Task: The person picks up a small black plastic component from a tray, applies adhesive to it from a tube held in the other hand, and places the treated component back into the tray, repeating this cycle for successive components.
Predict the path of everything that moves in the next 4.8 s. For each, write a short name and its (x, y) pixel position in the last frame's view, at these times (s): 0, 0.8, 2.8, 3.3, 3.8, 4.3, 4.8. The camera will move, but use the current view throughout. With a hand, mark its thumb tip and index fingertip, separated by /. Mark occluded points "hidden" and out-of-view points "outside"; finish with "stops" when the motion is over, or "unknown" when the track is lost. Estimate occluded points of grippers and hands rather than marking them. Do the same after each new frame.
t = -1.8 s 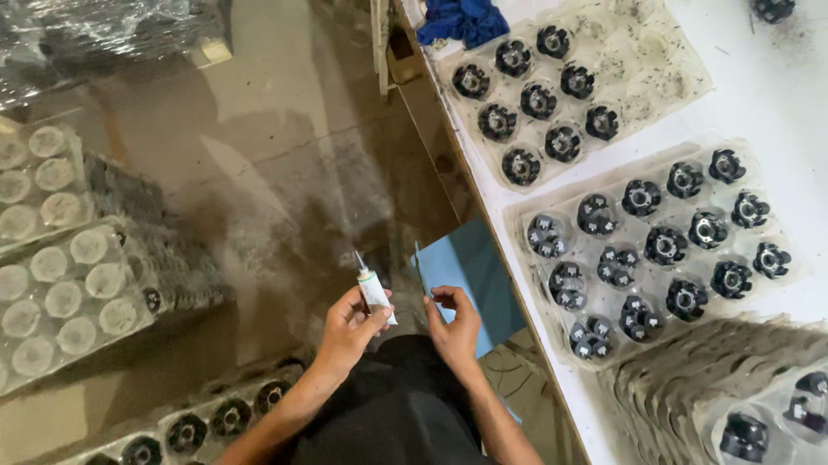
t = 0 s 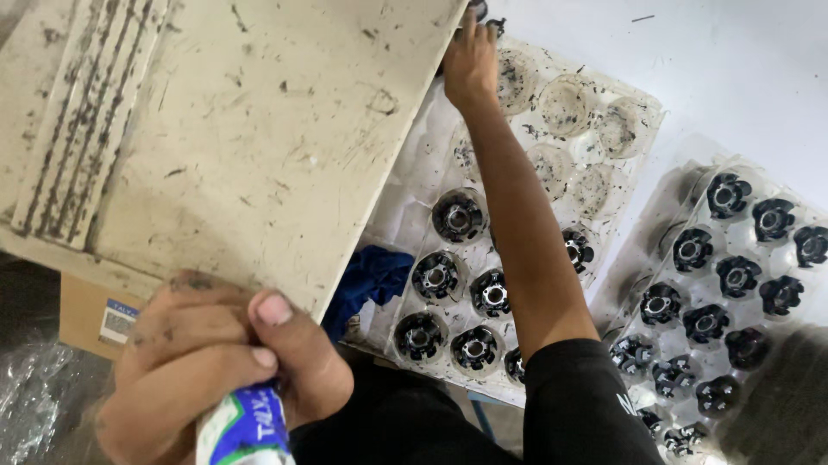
white and blue adhesive tube: (243, 433) (192, 428) hidden hidden hidden hidden hidden
left hand: (275, 284)/(241, 337) (245, 309)/(206, 346) unknown
right hand: (449, 49)/(444, 7) (396, 152)/(380, 110) outside outside (631, 215)/(655, 193) (472, 64)/(507, 19) (485, 14)/outside

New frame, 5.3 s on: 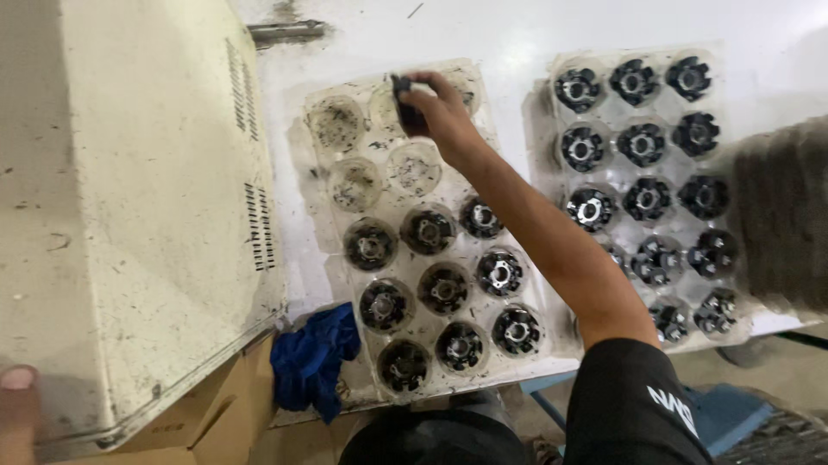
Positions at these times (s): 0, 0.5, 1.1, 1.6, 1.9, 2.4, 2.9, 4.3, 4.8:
pair of small black components: (409, 106) (670, 393) outside outside outside outside outside stops
right hand: (392, 79)/(392, 63) (677, 390)/(670, 366) outside outside outside outside outside outside outside

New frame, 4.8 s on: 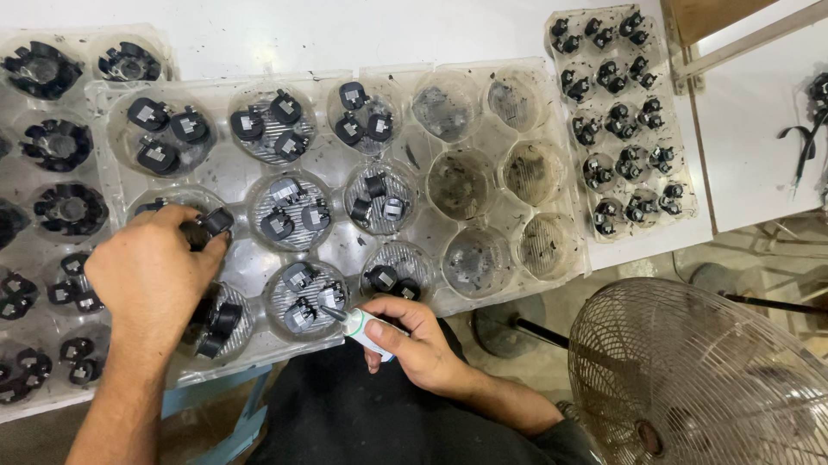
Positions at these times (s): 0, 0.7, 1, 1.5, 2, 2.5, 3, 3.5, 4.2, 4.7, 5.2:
white and blue adhesive tube: (367, 332) (399, 292) (403, 295) (431, 262) (446, 290) (441, 304) (419, 320) (421, 321) (419, 320) (423, 319) (417, 326)
small black plastic component: (208, 226) (251, 291) (272, 310) (302, 304) (303, 306) (316, 305) (322, 305) (324, 303) (331, 300) stops
left hand: (224, 238)/(192, 216) (266, 310)/(224, 301) (289, 323)/(247, 291) (328, 322)/(289, 282) (322, 321)/(293, 281) (330, 322)/(297, 292) (334, 325)/(307, 286) (332, 326)/(317, 279) (343, 321)/(324, 273) (346, 317)/(325, 271) (347, 319)/(336, 270)
right hand: (371, 327)/(352, 325) (417, 283)/(390, 260) (407, 317)/(404, 270) (462, 264)/(450, 255) (465, 292)/(472, 247) (455, 311)/(487, 292) (426, 320)/(456, 325) (445, 339)/(453, 338) (443, 324)/(454, 337) (447, 327)/(456, 335) (428, 329)/(444, 341)

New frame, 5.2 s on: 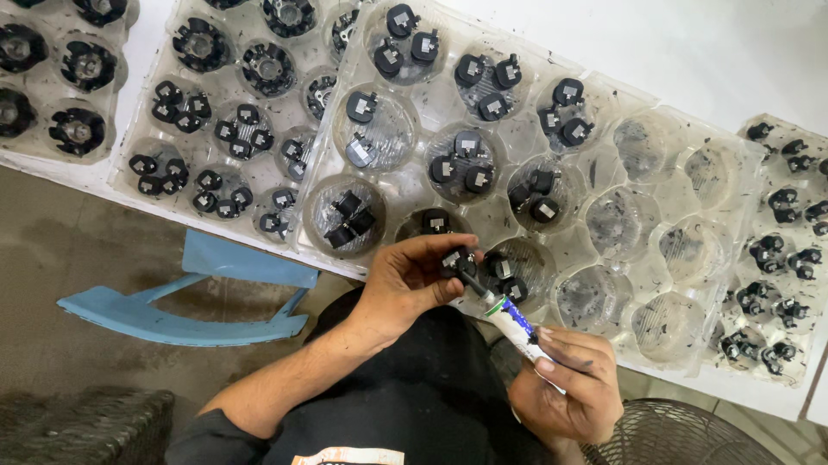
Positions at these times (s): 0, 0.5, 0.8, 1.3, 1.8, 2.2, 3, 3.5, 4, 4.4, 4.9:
white and blue adhesive tube: (517, 329) (530, 335) (534, 340) (532, 351) (585, 348) (553, 344) (555, 339) (629, 349) (623, 330) (523, 373) (505, 363)
small black plastic component: (457, 262) (473, 287) (474, 290) (464, 297) (402, 152) (399, 135) stops
small black plastic component: (348, 203) (348, 203) (348, 203) (348, 203) hidden hidden (346, 209) (351, 208) (413, 278) (422, 309) (414, 290)
left hand: (464, 286)/(473, 239) (463, 306)/(479, 268) (464, 308)/(482, 276) (438, 297)/(472, 289) (405, 171)/(409, 132) (395, 152)/(394, 125) (333, 223)/(350, 213) (353, 219)/(361, 189) (411, 303)/(399, 267) (426, 322)/(414, 277) (414, 307)/(425, 260)
right hand: (525, 338)/(542, 358) (533, 336)/(560, 366) (532, 343)/(563, 370) (542, 354)/(565, 383) (587, 356)/(634, 381) (551, 356)/(591, 365) (557, 354)/(589, 364) (632, 368)/(660, 356) (626, 357)/(651, 347) (521, 371)/(566, 399) (502, 360)/(540, 390)

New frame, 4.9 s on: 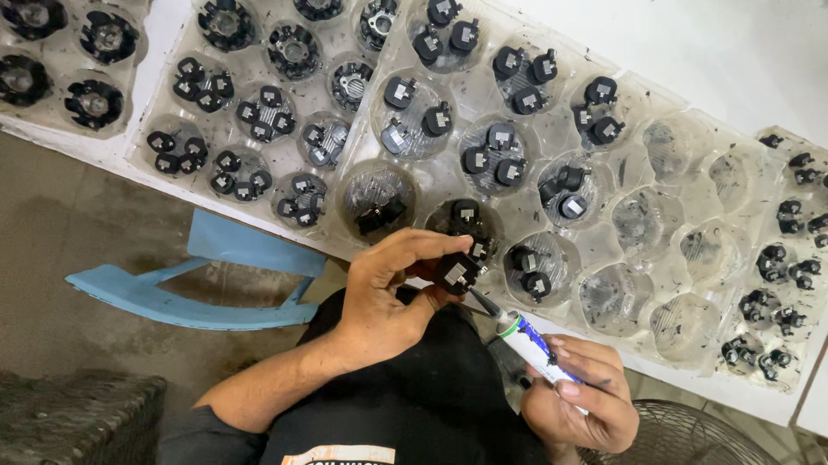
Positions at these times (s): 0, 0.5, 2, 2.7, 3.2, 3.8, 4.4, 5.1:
white and blue adhesive tube: (534, 351) (532, 343) (554, 328) (554, 330) (581, 327) (557, 324) (579, 342) (529, 337)
small black plastic component: (457, 273) (462, 269) (492, 278) (481, 279) (391, 193) (371, 182) stops
small black plastic component: (370, 221) (370, 221) (370, 221) (370, 221) (370, 221) (370, 221) (369, 227) (455, 265)
left hand: (448, 292)/(466, 244) (450, 290)/(472, 242) (480, 299)/(495, 259) (467, 285)/(496, 266) (385, 215)/(389, 170) (351, 187)/(367, 170) (380, 239)/(367, 214) (461, 294)/(455, 231)
right hand: (530, 348)/(571, 377) (533, 364)/(560, 374) (548, 330)/(592, 356) (568, 337)/(589, 353) (580, 327)/(624, 352) (555, 327)/(598, 344) (578, 350)/(624, 367) (529, 346)/(571, 358)

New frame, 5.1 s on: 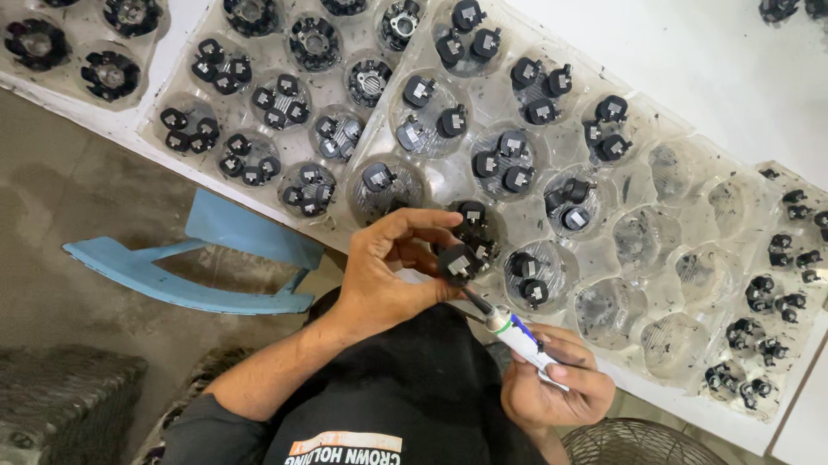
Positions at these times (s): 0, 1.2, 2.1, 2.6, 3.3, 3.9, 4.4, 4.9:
white and blue adhesive tube: (521, 341) (525, 343) (546, 331) (533, 336) (529, 337) (576, 313) (560, 305) (558, 307)
small black plastic component: (457, 264) (465, 269) (470, 265) (475, 287) (467, 289) (357, 187) (361, 206) (367, 210)
left hand: (460, 293)/(459, 230) (457, 293)/(474, 250) (470, 289)/(474, 244) (464, 308)/(479, 273) (450, 296)/(475, 273) (359, 207)/(350, 169) (368, 213)/(349, 196) (372, 229)/(348, 211)
right hand: (521, 350)/(561, 365) (532, 343)/(557, 371) (536, 325)/(575, 357) (532, 333)/(563, 367) (531, 335)/(560, 365) (570, 316)/(608, 339) (560, 311)/(593, 331) (555, 314)/(587, 333)

